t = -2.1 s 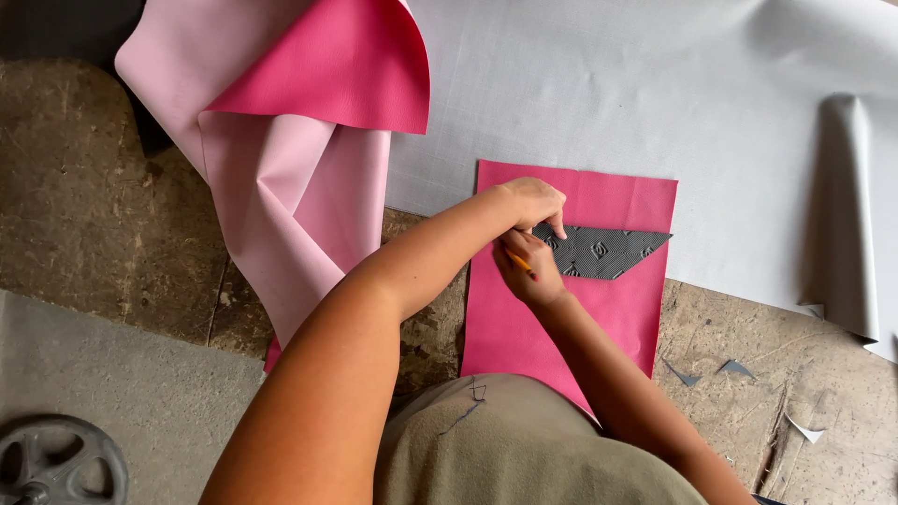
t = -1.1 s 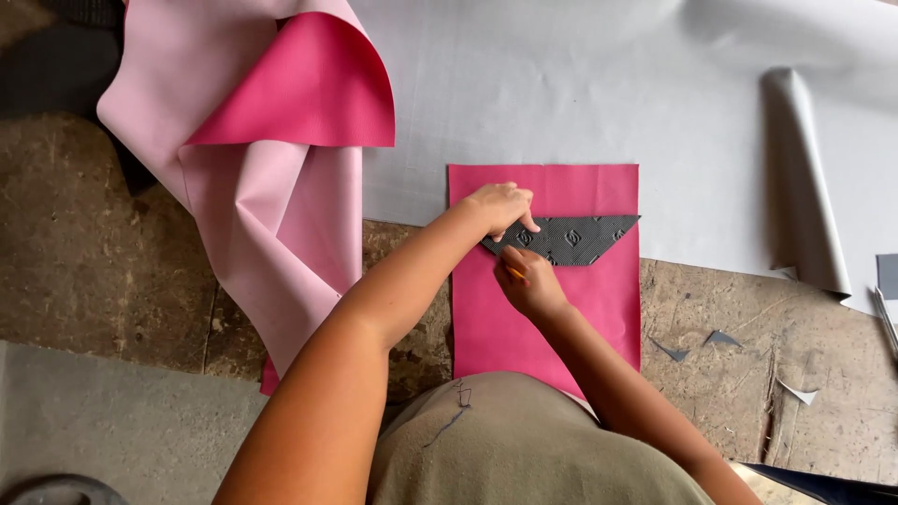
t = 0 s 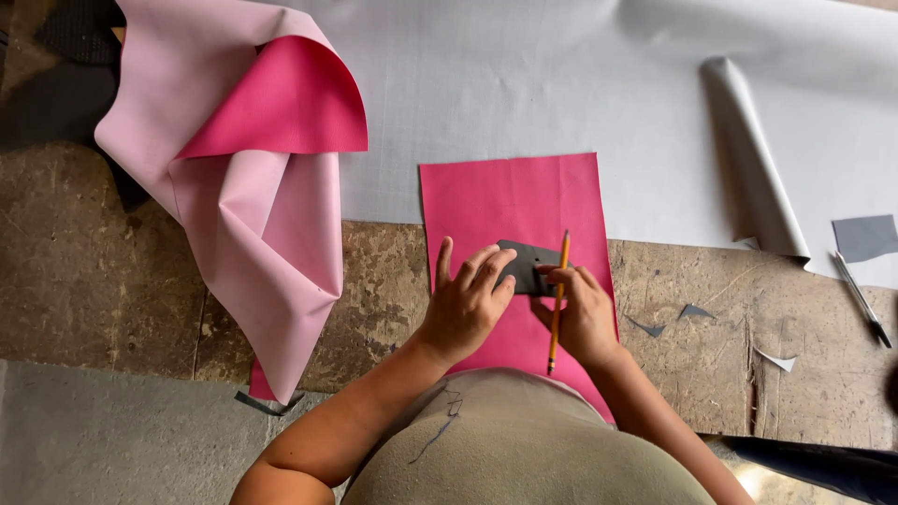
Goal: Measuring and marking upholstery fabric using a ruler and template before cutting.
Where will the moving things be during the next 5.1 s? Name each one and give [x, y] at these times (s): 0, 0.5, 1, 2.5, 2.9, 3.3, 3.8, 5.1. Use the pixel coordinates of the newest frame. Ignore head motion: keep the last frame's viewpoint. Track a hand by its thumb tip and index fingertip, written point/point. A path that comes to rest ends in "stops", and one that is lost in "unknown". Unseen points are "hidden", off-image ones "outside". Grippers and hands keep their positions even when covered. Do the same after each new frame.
black patterned trapezoid template: [528, 269] [556, 253] [533, 264] [516, 233] stops
orange pencil: [558, 302] [597, 317] [619, 295] [603, 258] stops
left hand: [508, 276]/[512, 271] [496, 300]/[485, 263] [448, 287]/[450, 269] [439, 265]/[445, 258] [439, 265]/[444, 259] [439, 262]/[445, 255] [440, 267]/[445, 262] [517, 255]/[526, 241]
right hand: [531, 295]/[547, 278] [569, 285]/[590, 292] [598, 286]/[613, 279] [585, 250]/[596, 241] stops

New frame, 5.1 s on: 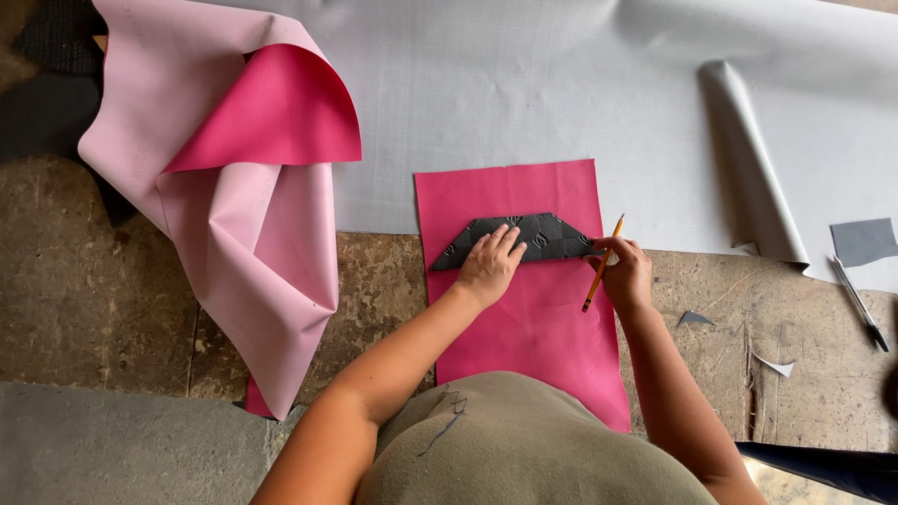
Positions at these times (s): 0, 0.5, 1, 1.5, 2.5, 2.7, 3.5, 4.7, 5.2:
left hand: [515, 260]/[524, 246] [514, 260]/[525, 248] [503, 266]/[517, 252] [500, 266]/[514, 255] [500, 265]/[515, 254] [501, 265]/[514, 254] [522, 267]/[540, 249] [498, 260]/[511, 235] [461, 268]/[467, 240]

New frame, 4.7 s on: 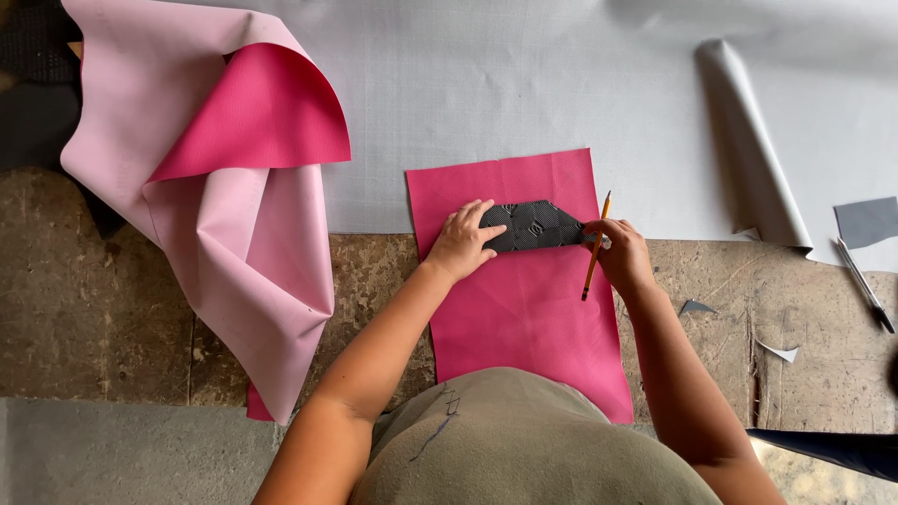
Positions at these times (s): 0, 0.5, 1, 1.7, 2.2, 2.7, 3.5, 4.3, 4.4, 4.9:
orange pencil: [596, 245] [598, 248] [598, 246] [609, 242] [598, 251] [599, 252] [600, 250] [599, 251] [600, 251] [615, 202]
left hand: [491, 254]/[504, 229] [455, 263]/[459, 235] [444, 260]/[450, 243] [445, 249]/[450, 236] [446, 261]/[448, 252] [450, 262]/[449, 255] [499, 257]/[507, 235] [504, 254]/[516, 236] [506, 253]/[517, 237] [513, 255]/[533, 237]
right hand: [586, 242]/[585, 229] [587, 244]/[586, 233] [588, 241]/[587, 230] [592, 233]/[596, 225] [585, 246]/[588, 236] [587, 246]/[589, 236] [586, 246]/[588, 236] [588, 247]/[589, 236] [588, 246]/[589, 235] [578, 197]/[578, 195]

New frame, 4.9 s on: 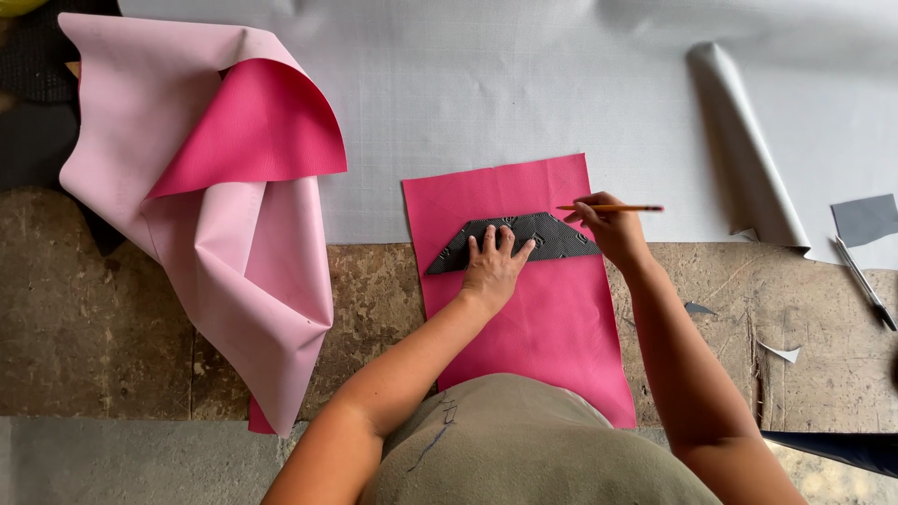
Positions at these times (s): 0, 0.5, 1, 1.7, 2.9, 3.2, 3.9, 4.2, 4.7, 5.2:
orange pencil: [610, 208] [587, 196] [628, 233] [618, 254] [566, 200] [453, 235] [458, 227] [438, 268] [446, 255] [593, 205]
left hand: [511, 262]/[530, 243] [511, 262]/[530, 242] [509, 261]/[530, 242] [491, 249]/[505, 228] [508, 267]/[523, 245] [515, 264]/[525, 243] [513, 270]/[517, 265] [514, 272]/[514, 267] [514, 263]/[526, 246] [512, 267]/[524, 248]
right hand: [574, 203]/[574, 202] [558, 197]/[555, 203] [613, 225]/[613, 219] [607, 255]/[609, 249] [538, 205]/[530, 194] [441, 249]/[440, 244] [450, 241]/[465, 230] [441, 259]/[448, 252] [443, 263]/[442, 261] [557, 205]/[564, 205]

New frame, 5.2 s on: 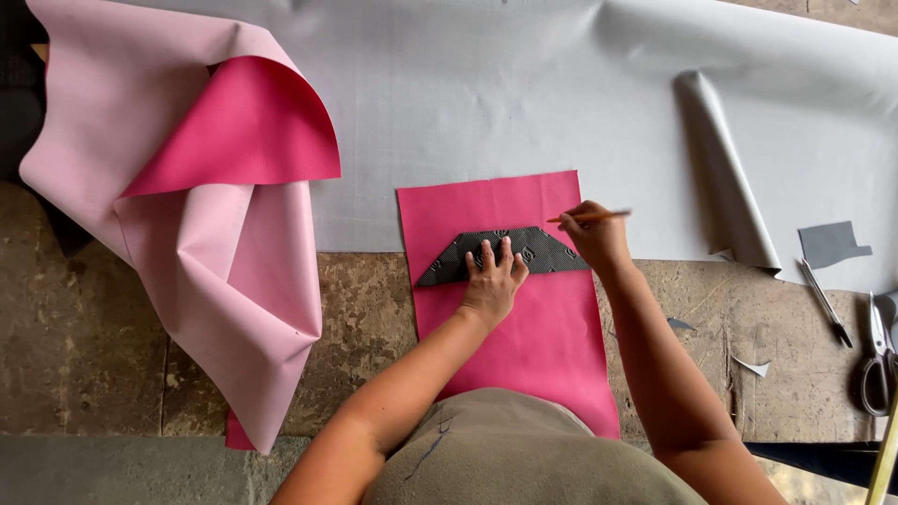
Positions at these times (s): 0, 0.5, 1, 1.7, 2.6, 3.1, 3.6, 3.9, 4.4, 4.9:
black patterned trapezoid template: [502, 254] [502, 254] [502, 254] [507, 255] [536, 373] [563, 314] [540, 300] [503, 321] [511, 314] [510, 307]
orange pencil: [589, 216] [605, 242] [606, 243] [649, 294] [590, 361] [578, 375] [588, 307] [536, 321] [583, 315] [580, 308]
left hand: [507, 275]/[519, 256] [507, 279]/[530, 254] [505, 279]/[529, 254] [504, 277]/[515, 246] [498, 374]/[518, 355] [503, 352]/[495, 317] [452, 318]/[455, 307] [443, 326]/[440, 309] [431, 311]/[430, 302] [429, 304]/[428, 294]
right hand: [554, 215]/[561, 215] [581, 243]/[584, 247] [584, 242]/[588, 249] [629, 264]/[624, 268] [557, 354]/[570, 350] [554, 354]/[575, 359] [565, 334]/[578, 301] [525, 346]/[526, 317] [555, 338]/[568, 308] [550, 332]/[565, 302]

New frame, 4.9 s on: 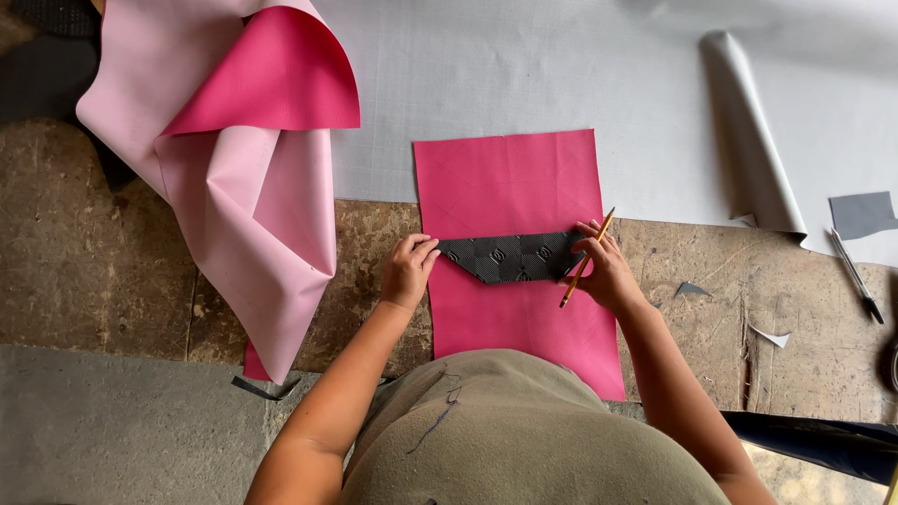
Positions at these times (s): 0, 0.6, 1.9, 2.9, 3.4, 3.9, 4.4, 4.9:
orange pencil: [588, 257] [585, 254] [581, 263] [466, 283] [495, 301] [500, 294] [517, 293] [537, 299]
left hand: [438, 250]/[437, 241] [437, 250]/[436, 240] [471, 245]/[488, 237] [476, 267]/[514, 251] [487, 267]/[513, 251] [500, 262]/[504, 247] [505, 248]/[499, 243] [527, 251]/[532, 257]
right hand: [557, 281]/[573, 250] [555, 279]/[570, 247] [556, 271]/[574, 258] [439, 275]/[434, 267] [473, 300]/[481, 296] [474, 290]/[479, 289] [494, 292]/[494, 288] [514, 291]/[512, 291]

